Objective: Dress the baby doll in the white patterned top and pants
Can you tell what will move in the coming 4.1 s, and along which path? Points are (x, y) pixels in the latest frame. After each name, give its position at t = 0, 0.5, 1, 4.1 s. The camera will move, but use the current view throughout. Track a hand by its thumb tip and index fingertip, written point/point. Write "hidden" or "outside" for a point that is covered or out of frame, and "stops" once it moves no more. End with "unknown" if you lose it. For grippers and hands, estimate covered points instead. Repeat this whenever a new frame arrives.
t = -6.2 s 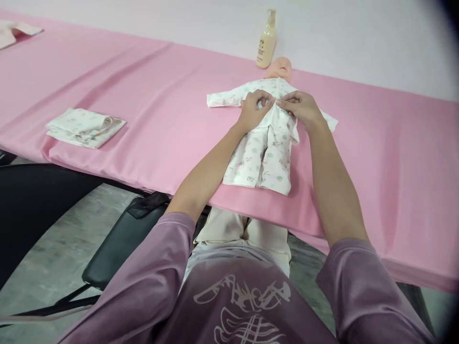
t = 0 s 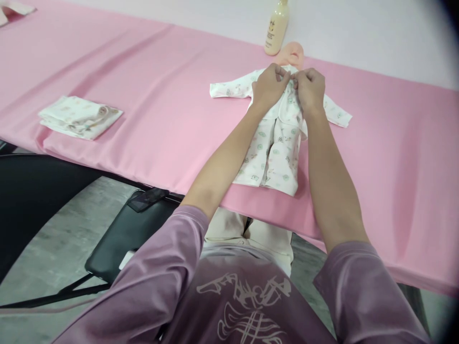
left hand: (289, 72)/(286, 78) (288, 72)/(286, 78) (291, 66)/(289, 68) (281, 66)/(282, 69)

